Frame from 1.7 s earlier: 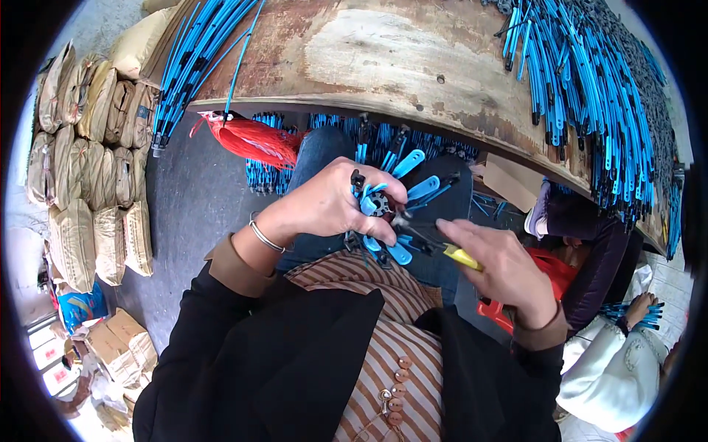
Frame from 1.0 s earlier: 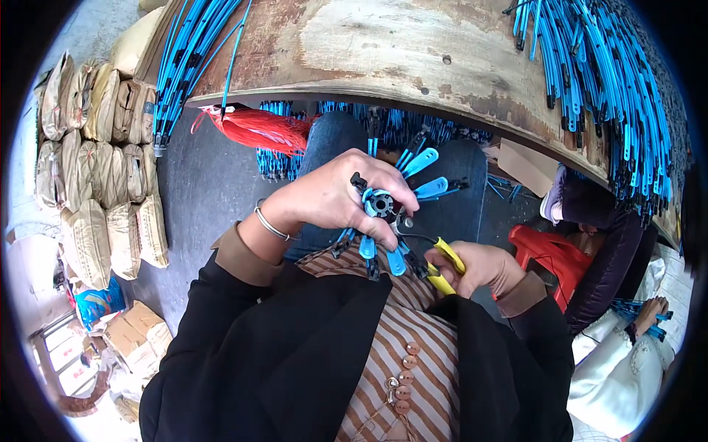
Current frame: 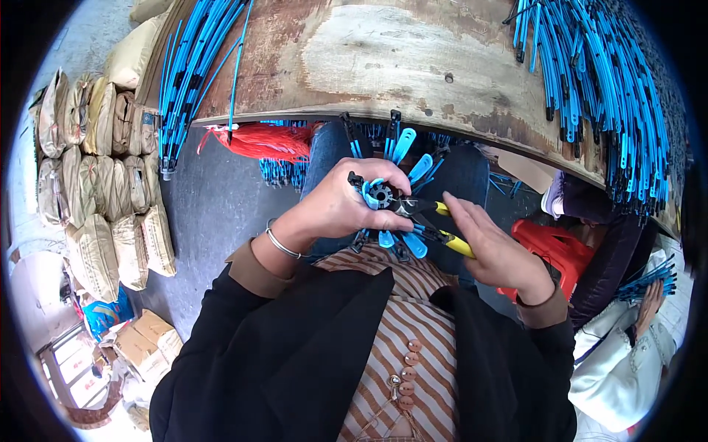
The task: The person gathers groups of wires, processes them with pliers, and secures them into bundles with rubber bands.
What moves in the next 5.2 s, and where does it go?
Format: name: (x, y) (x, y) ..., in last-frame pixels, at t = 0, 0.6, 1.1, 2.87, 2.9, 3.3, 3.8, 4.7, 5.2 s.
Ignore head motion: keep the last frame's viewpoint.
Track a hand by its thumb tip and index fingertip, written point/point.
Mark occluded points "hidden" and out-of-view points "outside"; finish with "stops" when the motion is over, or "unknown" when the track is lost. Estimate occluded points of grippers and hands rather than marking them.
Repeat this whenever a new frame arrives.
yellow-handled pliers: (434, 220) (429, 216) (449, 196) (474, 53) stops
blue umbrella rib assembly with gray hub: (386, 198) (375, 195) (384, 156) (232, 95) stops
left hand: (405, 229)/(406, 198) (386, 228)/(386, 201) (386, 248)/(376, 195) unknown
right hand: (463, 244)/(447, 192) (458, 240)/(441, 203) (473, 260)/(462, 221) (424, 119)/outside (417, 111)/outside outside outside (504, 44)/outside unknown

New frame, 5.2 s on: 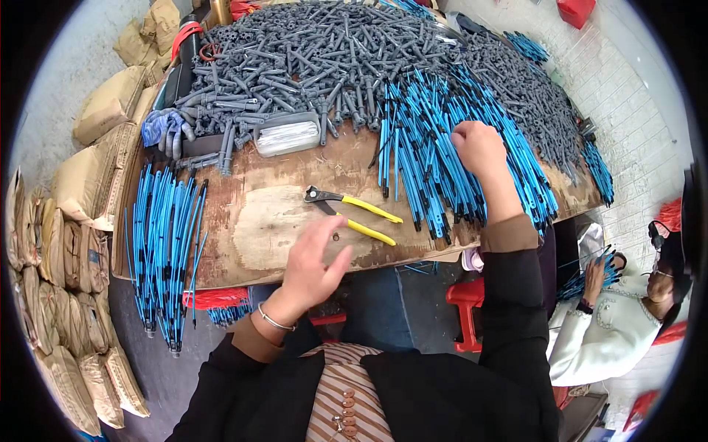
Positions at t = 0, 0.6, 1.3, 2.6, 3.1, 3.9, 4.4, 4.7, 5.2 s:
bunch of blue black-tipped umbrella ribs: (456, 149) (428, 85) (353, 217) (316, 254) (317, 252) (301, 261) (334, 249) (333, 231) (343, 155)
left hand: (343, 251)/(339, 213) (281, 204)/(286, 191) (315, 192)/(315, 186) (302, 223)/(312, 220) (299, 222)/(310, 220) (283, 229)/(292, 225) (330, 207)/(338, 201) (317, 164)/(319, 168) (359, 137)/(353, 141)
right hand: (453, 136)/(458, 133) (434, 104)/(432, 106) (367, 220)/(374, 221) (443, 138)/(446, 140) (457, 124)/(461, 130) (433, 98)/(440, 95) (447, 54)/(452, 45) (449, 80)/(449, 63) (512, 136)/(516, 87)

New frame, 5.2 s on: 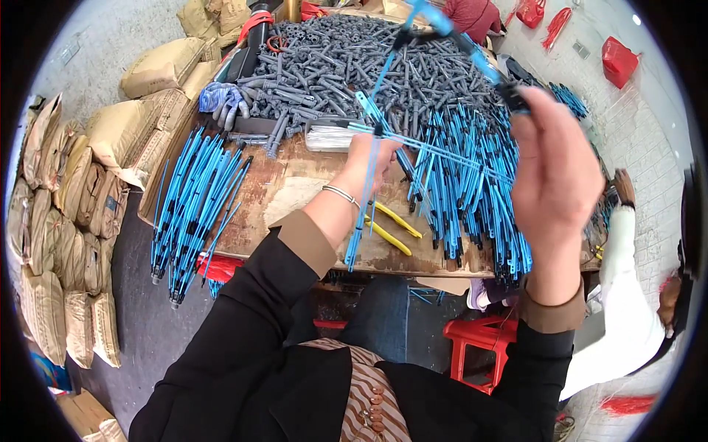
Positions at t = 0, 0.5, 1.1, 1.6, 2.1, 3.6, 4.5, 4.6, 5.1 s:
bunch of blue black-tipped umbrella ribs: (387, 149) (359, 195) (359, 264) (312, 303) (307, 238) (320, 240) (298, 234) (306, 231) (314, 233)
left hand: (404, 137)/(397, 141) (340, 174)/(359, 165) (346, 232)/(367, 224) (311, 314)/(320, 306) (298, 235)/(307, 235) (310, 214)/(319, 201) (287, 236)/(300, 233) (296, 233)/(308, 229) (295, 205)/(307, 201)
right hand: (502, 117)/(504, 89) (534, 224)/(520, 213) (411, 281)/(416, 266) (408, 189)/(408, 179) (394, 136)/(394, 136) (345, 237)/(356, 247) (418, 134)/(424, 136) (423, 133)/(429, 135) (360, 215)/(358, 221)

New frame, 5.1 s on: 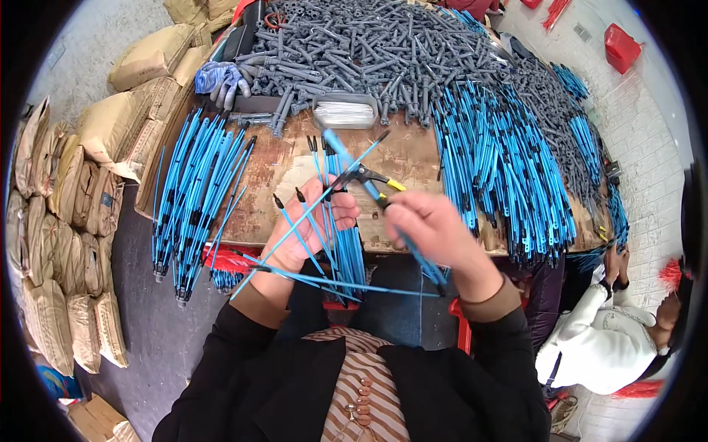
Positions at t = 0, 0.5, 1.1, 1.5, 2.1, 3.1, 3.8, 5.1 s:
bunch of blue black-tipped umbrella ribs: (341, 221) (345, 215) (343, 227) (320, 232) (340, 236) stops
left hand: (318, 190)/(330, 185) (326, 201)/(336, 191) (325, 202)/(337, 191) (307, 195)/(314, 180) (338, 217)/(343, 199) (328, 220)/(342, 213) (317, 210)/(325, 196) (331, 223)/(340, 210)
right hand: (398, 199)/(392, 205) (442, 131)/(446, 133) (447, 138)/(454, 132) (397, 170)/(377, 150) (378, 236)/(383, 226) (436, 145)/(439, 141) (385, 239)/(390, 241) (430, 174)/(438, 168)

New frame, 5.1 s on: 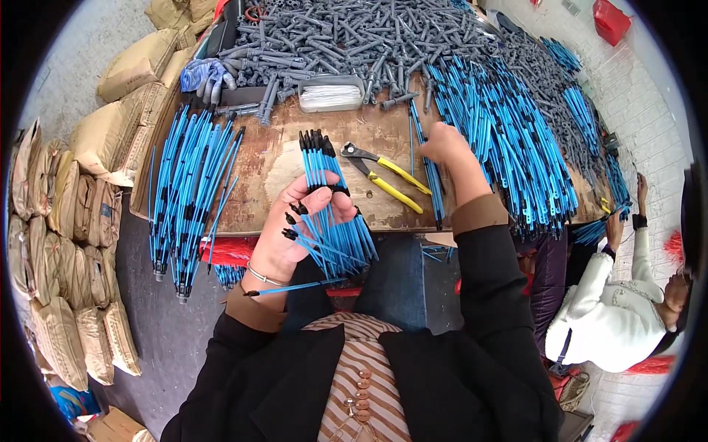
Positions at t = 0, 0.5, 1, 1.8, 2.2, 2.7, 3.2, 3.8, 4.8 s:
bunch of blue black-tipped umbrella ribs: (329, 207) (313, 218) (321, 227) (342, 269) (330, 259) (320, 244) (310, 266) (295, 231) (309, 256)
thin metal wire: hidden hidden hidden hidden hidden hidden hidden (320, 89) (287, 198)
left hand: (321, 192)/(331, 180) (298, 188)/(309, 179) (307, 215)/(319, 202) (349, 269)/(353, 254) (342, 262)/(345, 249) (330, 258)/(333, 240) (320, 267)/(326, 257) (305, 234)/(311, 227) (317, 256)/(325, 245)
right hand: (426, 146)/(435, 140) (469, 99)/(475, 91) (359, 243)/(352, 232) outside (438, 435)/(439, 428) (324, 342)/(290, 298) (303, 271)/(299, 237) (322, 93)/(321, 86) (291, 218)/(298, 207)

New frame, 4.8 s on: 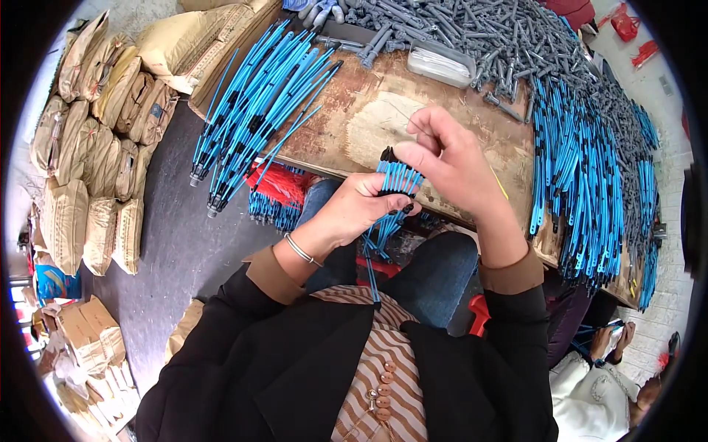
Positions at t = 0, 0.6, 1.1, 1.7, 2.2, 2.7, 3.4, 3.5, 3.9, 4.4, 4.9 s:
bunch of blue black-tipped umbrella ribs: (395, 196) (395, 189) (391, 197) (394, 191) (398, 189) (400, 187) (400, 182) (401, 181) (405, 181) (409, 182) (411, 180)
thin metal wire: (409, 120) hidden hidden (451, 175) (447, 164) (443, 156) (439, 141) (440, 139) (441, 136) stops
left hand: (404, 199)/(417, 190) (403, 197)/(415, 190) (400, 200)/(410, 192) (406, 198)/(414, 185) (409, 194)/(417, 181) (410, 195)/(420, 183) (409, 191)/(423, 180) (411, 190)/(422, 179) (413, 188)/(426, 179) (416, 172)/(429, 177) (418, 166)/(433, 178)
right hand: (407, 142)/(415, 136) (426, 140)/(429, 133) (406, 247)/(401, 249) (457, 194)/(459, 184) (466, 183)/(460, 164) (465, 180)/(455, 153) (457, 159)/(448, 142) (464, 159)/(450, 138) (467, 159)/(453, 137) (458, 147)/(452, 134) (461, 146)/(455, 133)

